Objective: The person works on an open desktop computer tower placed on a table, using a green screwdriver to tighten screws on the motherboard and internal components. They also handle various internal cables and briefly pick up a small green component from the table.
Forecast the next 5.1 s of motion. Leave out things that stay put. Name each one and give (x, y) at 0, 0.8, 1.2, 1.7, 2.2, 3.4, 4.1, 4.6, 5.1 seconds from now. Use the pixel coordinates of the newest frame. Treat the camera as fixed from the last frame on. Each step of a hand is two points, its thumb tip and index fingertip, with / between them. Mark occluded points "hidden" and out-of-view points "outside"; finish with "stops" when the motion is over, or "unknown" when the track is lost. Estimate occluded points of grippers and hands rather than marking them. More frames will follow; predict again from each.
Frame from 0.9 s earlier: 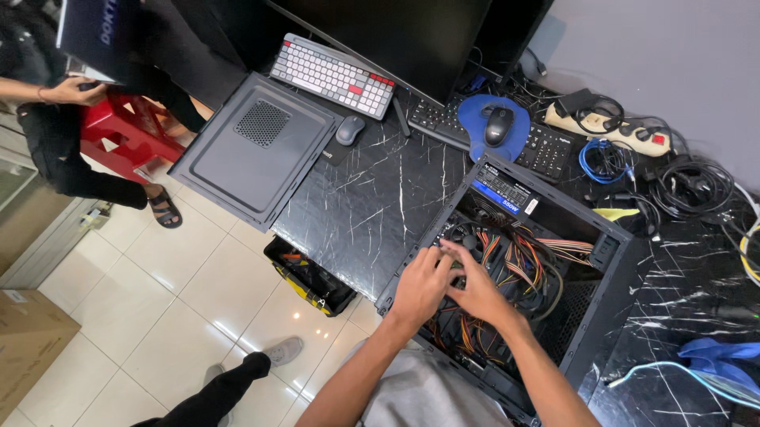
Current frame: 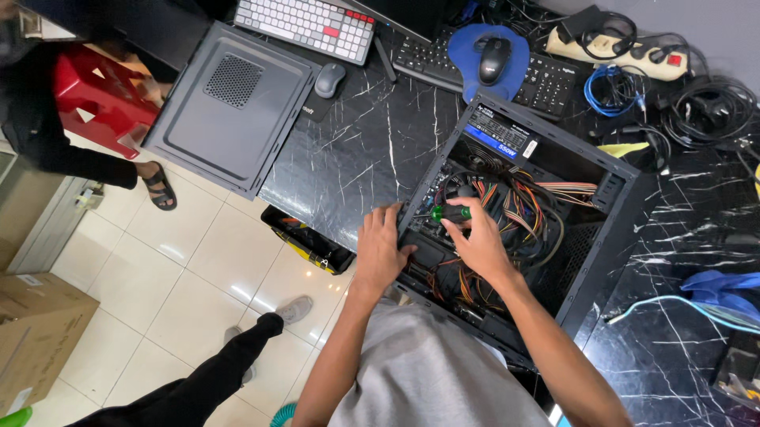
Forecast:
green and black screwdriver: (446, 213) (526, 214) (555, 227) (570, 268) outside outside outside (541, 391) (577, 303)
left hand: (415, 252)/(399, 206) (445, 217)/(439, 192) (474, 199)/(479, 193) (504, 211)/(514, 208) (632, 386)/(643, 390) outside outside (503, 320)/(522, 318) (479, 265)/(468, 263)
right hand: (444, 223)/(449, 202) (547, 218)/(568, 206) (581, 234)/(600, 226) (596, 284)/(612, 279) outside outside outside (553, 419)/(574, 418) (587, 320)/(614, 317)

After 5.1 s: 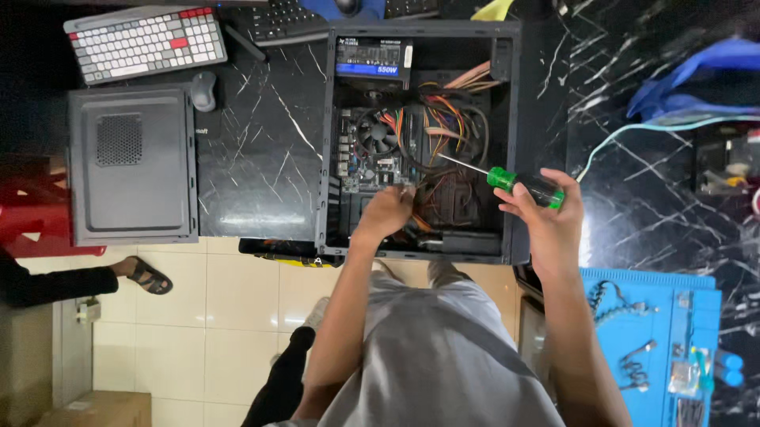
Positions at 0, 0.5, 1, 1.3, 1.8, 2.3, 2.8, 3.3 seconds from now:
green and black screwdriver: (506, 179) (480, 107) (449, 116) (439, 115) (449, 102) (449, 103) (447, 111) (449, 111)
left hand: (414, 191)/(408, 194) (407, 178)/(387, 185) (440, 225)/(419, 196) (434, 221)/(421, 190) (434, 215)/(421, 174) (443, 209)/(426, 185) (449, 235)/(434, 198) (449, 228)/(430, 195)
right hand: (519, 190)/(545, 174) (485, 109)/(500, 90) (447, 121)/(465, 103) (436, 121)/(452, 102) (447, 107)/(465, 88) (448, 109)/(460, 91) (445, 120)/(453, 99) (448, 120)/(457, 99)

